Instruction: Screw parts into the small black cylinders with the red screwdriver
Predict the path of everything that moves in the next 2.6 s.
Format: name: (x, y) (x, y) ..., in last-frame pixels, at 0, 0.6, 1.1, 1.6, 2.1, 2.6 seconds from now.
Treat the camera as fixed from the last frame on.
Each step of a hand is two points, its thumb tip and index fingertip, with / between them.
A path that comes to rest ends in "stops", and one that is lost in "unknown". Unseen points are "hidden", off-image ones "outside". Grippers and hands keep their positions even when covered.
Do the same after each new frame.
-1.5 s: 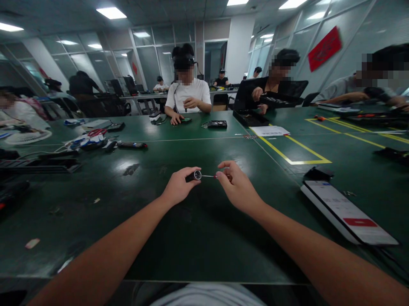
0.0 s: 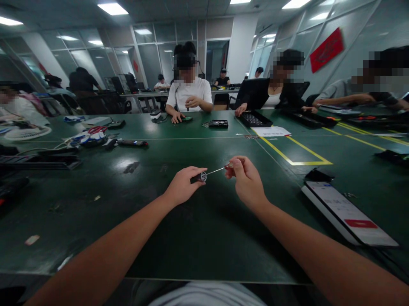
left hand: (203, 182)/(209, 169) (204, 183)/(209, 170) (204, 184)/(210, 170) (204, 184)/(210, 171) (203, 176)/(203, 162) (204, 180)/(200, 179)
right hand: (234, 158)/(230, 163) (226, 167)/(224, 168) (227, 166)/(224, 168) (225, 166)/(223, 168) (230, 162)/(228, 164) (229, 163)/(227, 165)

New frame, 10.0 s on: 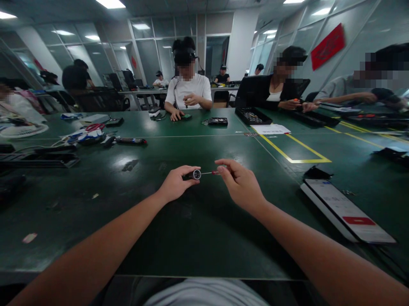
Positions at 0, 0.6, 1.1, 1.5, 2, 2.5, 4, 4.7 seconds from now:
red screwdriver: (214, 173) (214, 173) (214, 172) (215, 173) (223, 169) (218, 167) stops
right hand: (219, 168)/(213, 164) (219, 169)/(213, 163) (218, 171)/(216, 165) (220, 167)/(217, 168) (230, 156)/(227, 164) (225, 161)/(221, 163) stops

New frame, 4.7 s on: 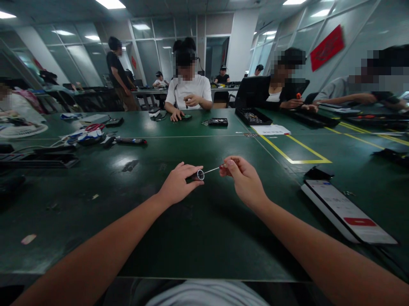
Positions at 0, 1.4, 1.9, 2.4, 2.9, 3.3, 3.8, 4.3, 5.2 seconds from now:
left hand: (202, 183)/(204, 167) (200, 181)/(202, 166) (201, 183)/(205, 169) (202, 182)/(204, 167) (202, 181)/(204, 168) (202, 181)/(204, 167) (203, 186)/(206, 177) (201, 182)/(203, 172) (202, 183)/(205, 173)
right hand: (227, 159)/(223, 163) (228, 160)/(220, 164) (227, 158)/(223, 163) (232, 156)/(227, 161) (229, 160)/(225, 162) (228, 159)/(225, 163) (227, 163)/(221, 164) (226, 164)/(222, 163) (223, 166)/(219, 166)

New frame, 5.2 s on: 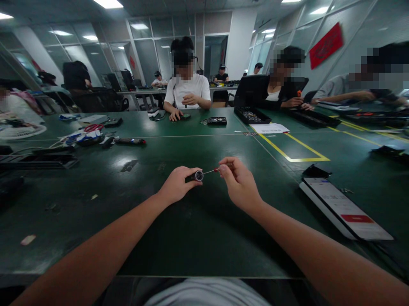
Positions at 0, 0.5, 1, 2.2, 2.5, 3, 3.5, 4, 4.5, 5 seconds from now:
red screwdriver: (216, 170) (222, 168) (218, 169) (215, 168) (225, 166) (220, 165) (216, 168) stops
right hand: (221, 165)/(218, 165) (229, 154)/(226, 163) (226, 160)/(218, 166) (220, 164)/(218, 162) (230, 155)/(227, 163) (226, 158)/(222, 161) (222, 163)/(219, 162) (223, 163)/(219, 164) stops

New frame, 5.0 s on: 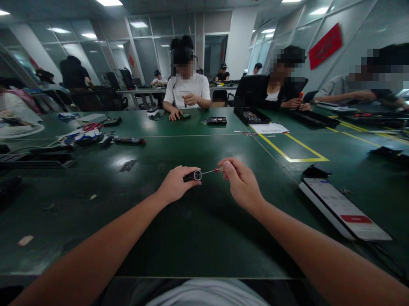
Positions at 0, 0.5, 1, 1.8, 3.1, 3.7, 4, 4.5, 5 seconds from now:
right hand: (224, 163)/(217, 167) (223, 163)/(216, 166) (225, 159)/(219, 165) (232, 157)/(225, 161) (223, 163)/(219, 165) (229, 160)/(223, 164) stops

